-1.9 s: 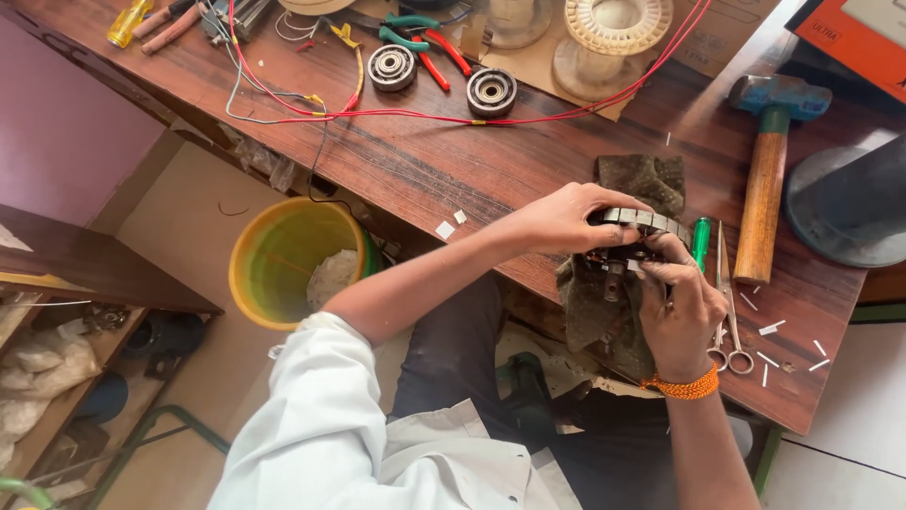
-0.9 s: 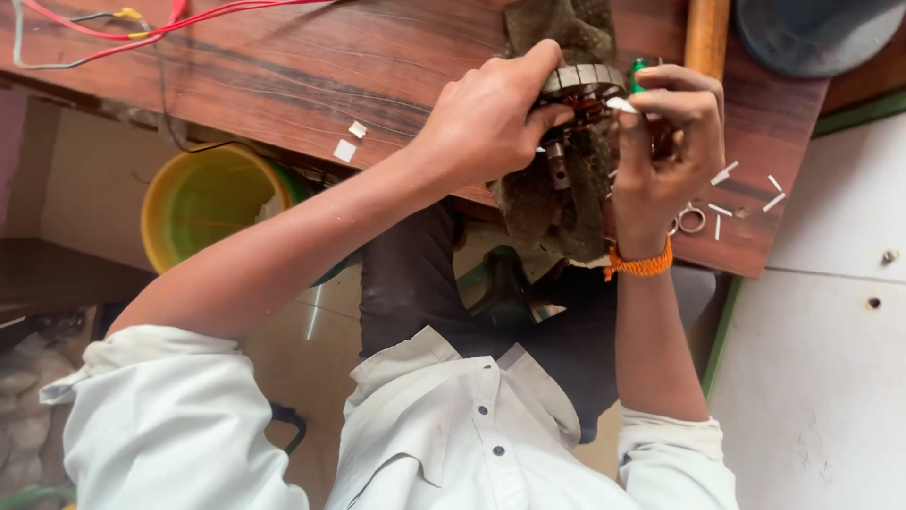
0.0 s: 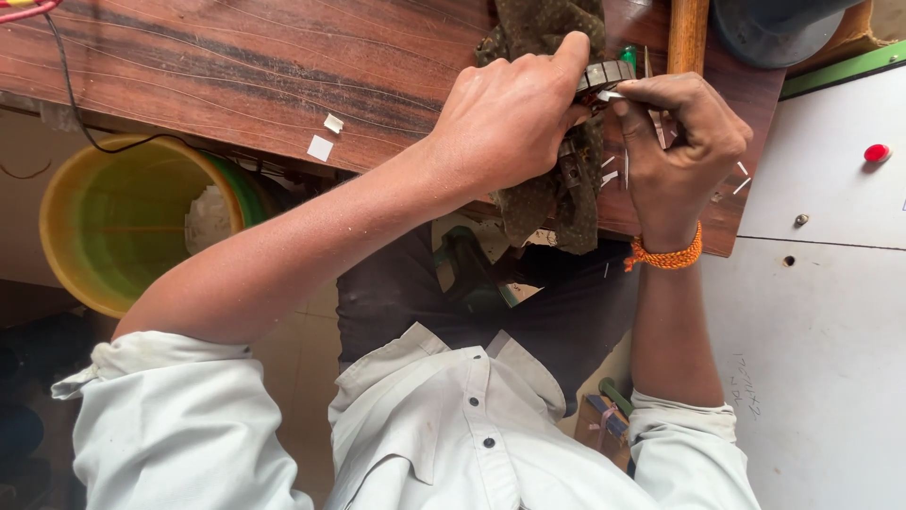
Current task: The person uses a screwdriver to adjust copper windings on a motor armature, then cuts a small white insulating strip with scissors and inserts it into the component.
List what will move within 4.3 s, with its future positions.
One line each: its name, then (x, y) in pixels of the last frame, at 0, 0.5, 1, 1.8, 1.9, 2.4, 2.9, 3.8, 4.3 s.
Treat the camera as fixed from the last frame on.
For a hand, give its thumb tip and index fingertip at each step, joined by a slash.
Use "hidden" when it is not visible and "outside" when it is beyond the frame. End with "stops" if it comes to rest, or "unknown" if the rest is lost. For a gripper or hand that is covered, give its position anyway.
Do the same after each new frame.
round motor armature with copper windings: (583, 88) (592, 88) (615, 84) (634, 80) (633, 76) hidden hidden hidden (631, 96)
left hand: (576, 108)/(562, 69) (566, 102)/(569, 66) (590, 111)/(588, 60) (608, 124)/(605, 61) (613, 108)/(609, 55) (624, 83)/(622, 36) (624, 96)/(613, 49) (614, 95)/(620, 55) (598, 97)/(613, 67)
right hand: (617, 91)/(630, 88) (612, 100)/(617, 98) (627, 100)/(628, 95) (640, 104)/(634, 98) (641, 99)/(635, 92) (642, 62)/(638, 58) (650, 80)/(653, 68) (660, 94)/(647, 87) (635, 143)/(677, 69)

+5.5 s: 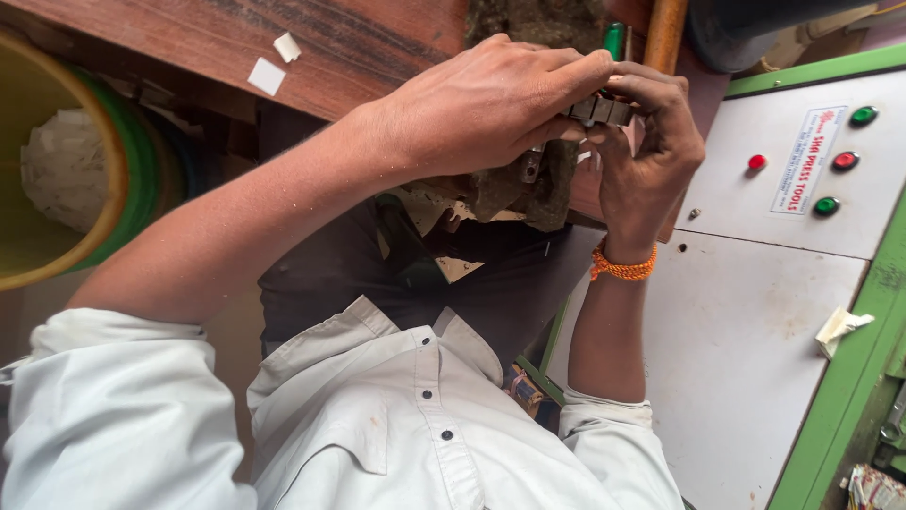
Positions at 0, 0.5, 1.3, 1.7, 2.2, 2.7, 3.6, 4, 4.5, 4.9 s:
round motor armature with copper windings: (583, 109) (574, 94) (578, 60) (563, 85) (537, 138) (526, 141) (566, 50) (564, 66) (552, 98) (553, 118)
green-handled screwdriver: (613, 51) (613, 51) (613, 51) (613, 51) (613, 51) (613, 51) (739, 107) (633, 169) (556, 193) (560, 208)
left hand: (576, 130)/(602, 71) (561, 109)/(549, 69) (572, 88)/(564, 37) (556, 112)/(563, 53) (526, 176)/(530, 116) (523, 168)/(505, 124) (558, 74)/(569, 2) (565, 90)/(588, 11) (546, 137)/(555, 65) (534, 154)/(564, 111)
right hand: (584, 131)/(611, 84) (574, 112)/(592, 72) (595, 112)/(594, 77) (585, 134)/(664, 73) (544, 150)/(573, 123) (538, 155)/(570, 137) (790, 100)/(823, 87) (624, 195)/(651, 167) (537, 185)/(564, 156) (544, 195)/(568, 170)

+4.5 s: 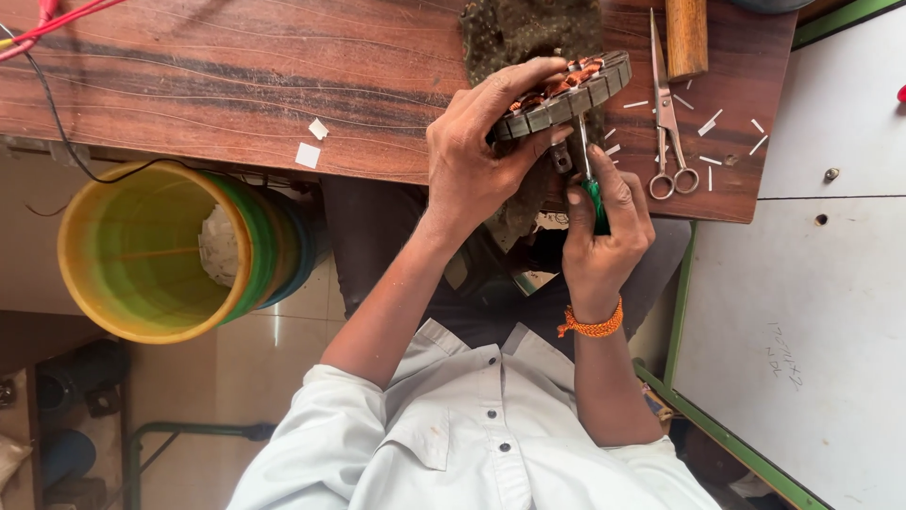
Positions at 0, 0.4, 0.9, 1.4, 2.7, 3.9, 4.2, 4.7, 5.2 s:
round motor armature with copper windings: (561, 96) (569, 114) (569, 130) (573, 120) (582, 119) (598, 126) (581, 123) stops
green-handled screwdriver: (592, 186) (591, 200) (599, 222) (591, 218) (598, 201) (675, 249) (749, 244) (726, 178) (730, 140)
left hand: (566, 134)/(553, 66) (563, 152)/(573, 106) (568, 178)/(564, 96) (585, 162)/(546, 56) (579, 168)/(597, 120) (602, 166)/(642, 92) (568, 174)/(602, 110) stops
right hand: (577, 181)/(598, 146) (580, 190)/(602, 160) (596, 200)/(612, 178) (586, 203)/(615, 171) (592, 205)/(614, 167) (678, 249)/(694, 217) (747, 246)/(795, 209) (742, 183)/(755, 162) (762, 147)/(765, 125)

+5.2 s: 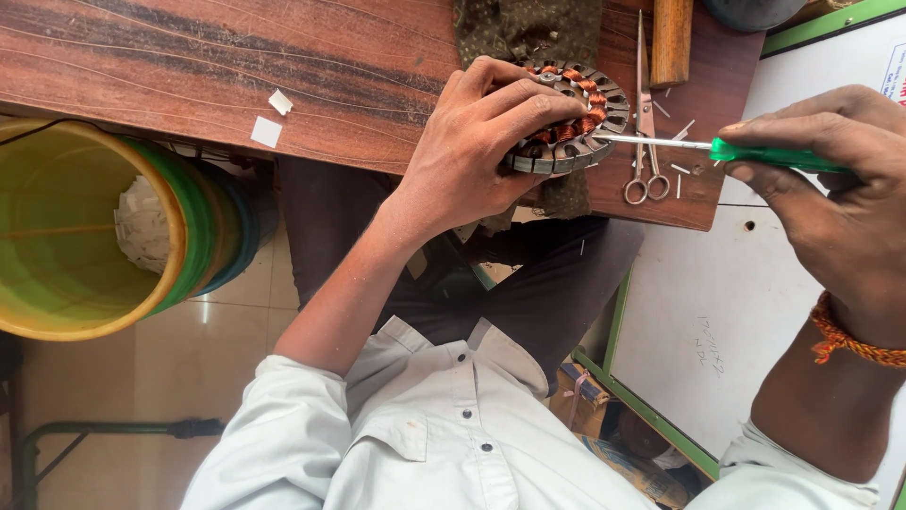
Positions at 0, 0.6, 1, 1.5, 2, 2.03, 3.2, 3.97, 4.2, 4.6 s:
green-handled screwdriver: (719, 149) (714, 148) (711, 151) (687, 170) (662, 154) (657, 152) (671, 183) (667, 144) (666, 157) (697, 203)
left hand: (543, 177)/(580, 105) (545, 172)/(581, 101) (549, 173)/(582, 102) (545, 173)/(598, 108) (548, 174)/(599, 111) (546, 175)/(598, 111) (561, 168)/(599, 113) (540, 176)/(590, 111) (538, 170)/(599, 110) (570, 163)/(591, 111)
right hand: (734, 157)/(740, 136) (728, 154)/(734, 136) (719, 155)/(725, 132) (683, 169)/(706, 173) (657, 171)/(699, 141) (652, 169)/(693, 140) (676, 203)/(718, 178) (665, 156)/(684, 127) (676, 173)/(686, 139) (703, 218)/(726, 194)

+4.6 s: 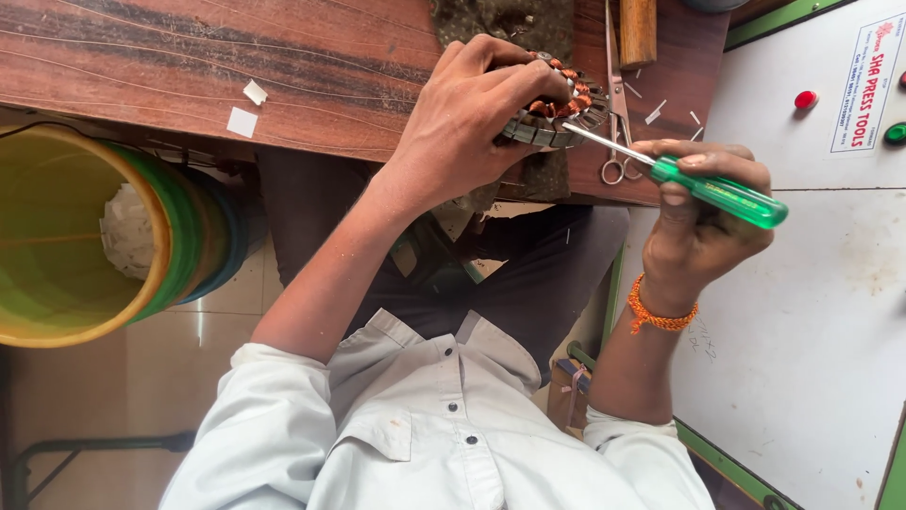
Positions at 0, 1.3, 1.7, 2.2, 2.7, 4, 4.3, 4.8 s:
round motor armature with copper windings: (541, 102) (551, 105) (551, 106) (556, 105) (559, 108) (538, 98) (526, 95) (530, 103)
green-handled screwdriver: (665, 170) (689, 187) (651, 173) (643, 178) (654, 142) (578, 1) (573, 1) (693, 102)
left hand: (545, 144)/(560, 89) (558, 148)/(566, 99) (554, 152)/(571, 100) (565, 146)/(575, 108) (563, 149)/(583, 105) (538, 139)/(544, 101) (526, 137)/(521, 104) (520, 147)/(522, 99)
right hand: (671, 184)/(693, 161) (695, 208)/(716, 182) (646, 187)/(669, 166) (626, 178)/(652, 159) (630, 144)/(670, 108) outside outside/(577, 8) (718, 104)/(698, 90)

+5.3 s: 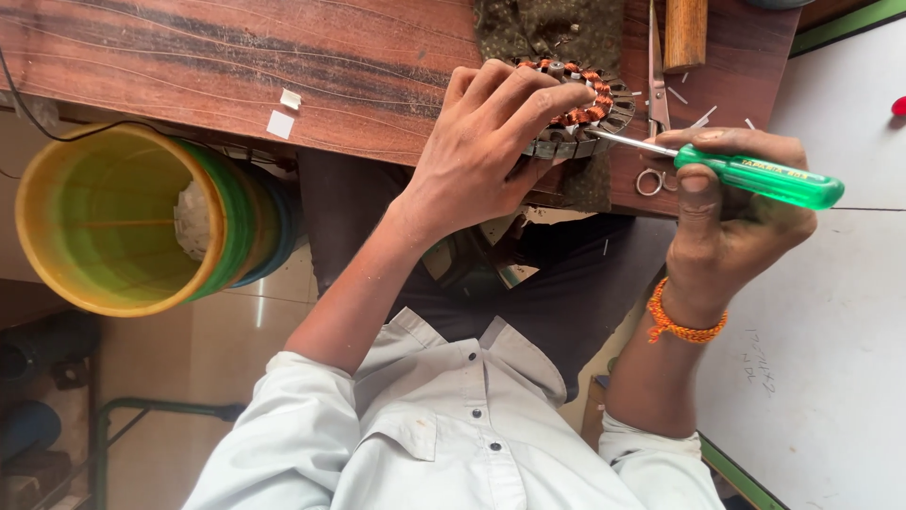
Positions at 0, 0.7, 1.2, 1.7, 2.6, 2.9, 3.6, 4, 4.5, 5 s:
round motor armature with copper windings: (565, 109) (568, 109) (574, 107) (556, 57) (557, 65) (555, 57) (534, 102) (563, 69) (571, 36) (571, 89)
green-handled screwdriver: (697, 160) (649, 150) (716, 152) (809, 221) (625, 125) (597, 107) (651, 223) (741, 278) (644, 275) (597, 197)
left hand: (555, 164)/(586, 93) (555, 167)/(596, 105) (551, 168)/(594, 102) (559, 73)/(557, 18) (566, 88)/(568, 23) (564, 77)/(558, 22) (532, 127)/(546, 71) (541, 82)/(557, 35) (540, 58)/(546, 12) (518, 102)/(558, 74)
right hand: (691, 171)/(711, 143) (623, 151)/(658, 132) (732, 157)/(725, 136) (879, 231)/(819, 194) (620, 112)/(613, 74) (610, 136)/(592, 78) (671, 193)/(651, 175) (769, 254)/(767, 216) (656, 285)/(638, 244) (590, 193)/(590, 166)

